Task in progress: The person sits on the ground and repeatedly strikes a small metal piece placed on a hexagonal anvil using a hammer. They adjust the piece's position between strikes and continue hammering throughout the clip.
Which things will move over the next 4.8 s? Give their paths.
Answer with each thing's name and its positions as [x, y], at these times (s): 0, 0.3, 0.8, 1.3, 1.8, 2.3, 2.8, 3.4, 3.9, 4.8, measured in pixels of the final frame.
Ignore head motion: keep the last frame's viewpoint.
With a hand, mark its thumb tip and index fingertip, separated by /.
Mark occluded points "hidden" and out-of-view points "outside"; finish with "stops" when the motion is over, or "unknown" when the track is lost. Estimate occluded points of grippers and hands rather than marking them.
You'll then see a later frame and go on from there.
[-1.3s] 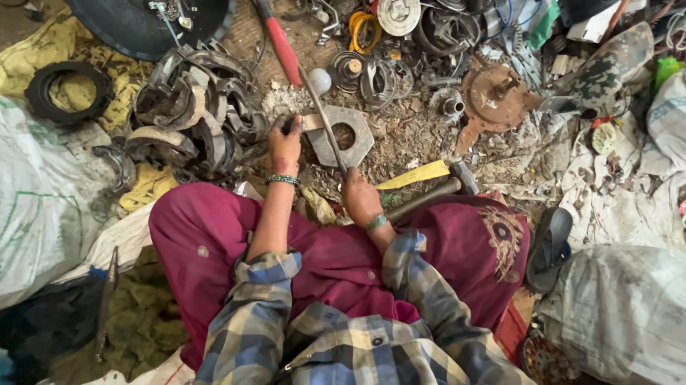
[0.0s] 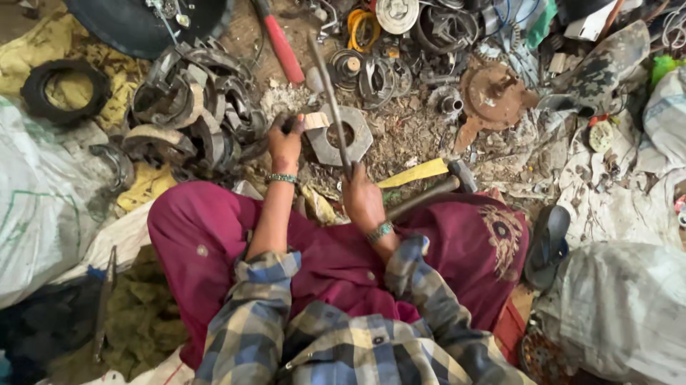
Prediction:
curved machete blade: [333, 107] [357, 113] [425, 119] [401, 99] [373, 85] [348, 94] [366, 126] [364, 126] [381, 116] [395, 114]
brake shoe with tan lining: [312, 121] [315, 123] [316, 122] [316, 125] [316, 121] [315, 122] [311, 126] [332, 125] [345, 145] [347, 145]
left hand: [304, 119]/[301, 121] [305, 119]/[302, 120] [307, 118]/[301, 120] [308, 119]/[302, 121] [309, 116]/[303, 120] [307, 119]/[301, 120] [304, 121]/[290, 116] [330, 137]/[311, 122] [342, 159]/[331, 139] [343, 158]/[331, 140]
right hand: [347, 181]/[356, 168] [350, 168]/[361, 158] [360, 165]/[371, 159] [360, 169]/[375, 160] [364, 166]/[375, 155] [354, 173]/[365, 162] [364, 192]/[374, 181] [366, 186]/[376, 173] [380, 182]/[390, 172] [381, 182]/[391, 176]

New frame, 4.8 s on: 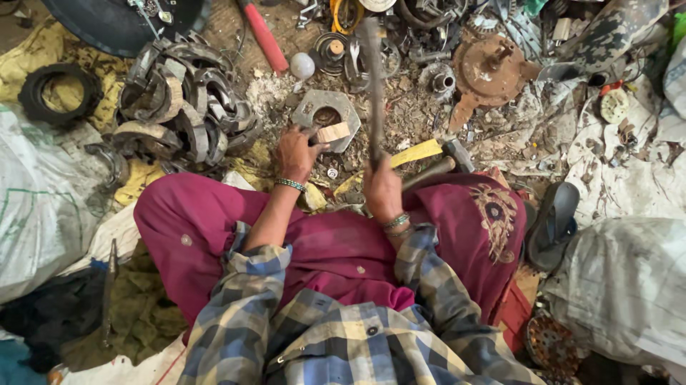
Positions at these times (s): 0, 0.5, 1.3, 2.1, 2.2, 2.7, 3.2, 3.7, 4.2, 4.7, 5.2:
curved machete blade: [375, 96] [357, 102] [369, 94] [355, 112] [360, 106] [378, 110] [409, 121] [385, 141] stops
brake shoe with tan lining: [330, 133] [332, 130] [332, 133] [326, 128] [324, 126] [319, 124] [267, 86] [220, 48] [207, 37] stops
left hand: [326, 146]/[313, 129] [330, 144]/[314, 129] [325, 148]/[313, 140] [320, 145]/[310, 128] [320, 142]/[309, 128] [316, 139]/[303, 124] [269, 106]/[260, 108] [217, 54]/[193, 45] [230, 75]/[210, 63] [355, 102]/[349, 78] [343, 64]/[338, 61]
right hand: [367, 167]/[377, 162] [362, 170]/[371, 158] [369, 169]/[379, 158] [364, 171]/[374, 164] [365, 169]/[378, 159] [366, 165]/[373, 165] [378, 155]/[390, 152] [372, 166]/[380, 150] [420, 136]/[425, 123] [406, 147]/[413, 134] [395, 155]/[400, 143]

